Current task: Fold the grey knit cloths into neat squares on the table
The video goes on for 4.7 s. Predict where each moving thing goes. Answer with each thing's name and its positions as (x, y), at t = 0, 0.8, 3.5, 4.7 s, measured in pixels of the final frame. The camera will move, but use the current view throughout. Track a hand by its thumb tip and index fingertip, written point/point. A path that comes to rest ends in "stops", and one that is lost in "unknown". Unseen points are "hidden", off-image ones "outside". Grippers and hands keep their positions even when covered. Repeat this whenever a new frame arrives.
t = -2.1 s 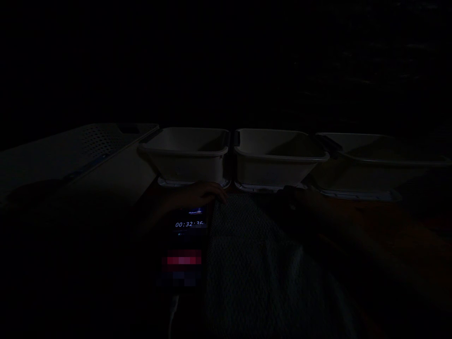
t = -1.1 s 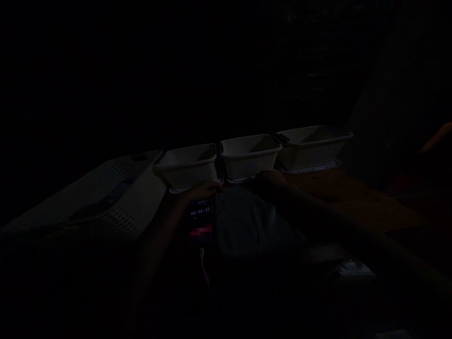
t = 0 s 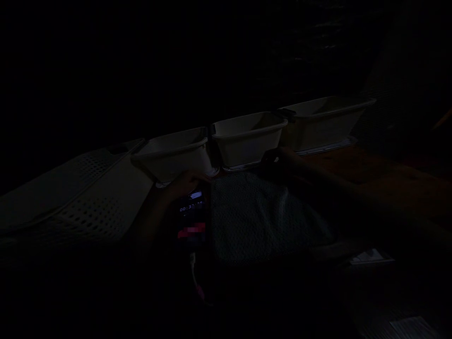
left hand: (201, 183)/(211, 184) (197, 182)/(210, 183) (202, 194)/(213, 180) (199, 193)/(211, 180)
right hand: (269, 169)/(264, 165) (268, 170)/(263, 168) (267, 170)/(264, 169) (253, 184)/(246, 179)

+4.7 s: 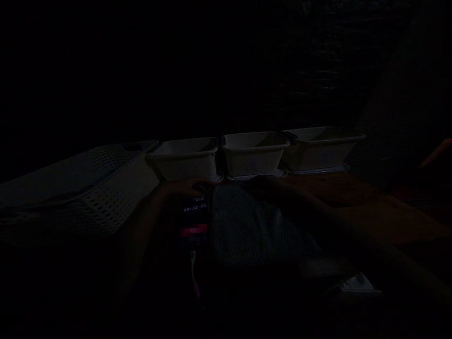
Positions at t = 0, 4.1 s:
left hand: (203, 196)/(215, 185) (210, 170)/(208, 172)

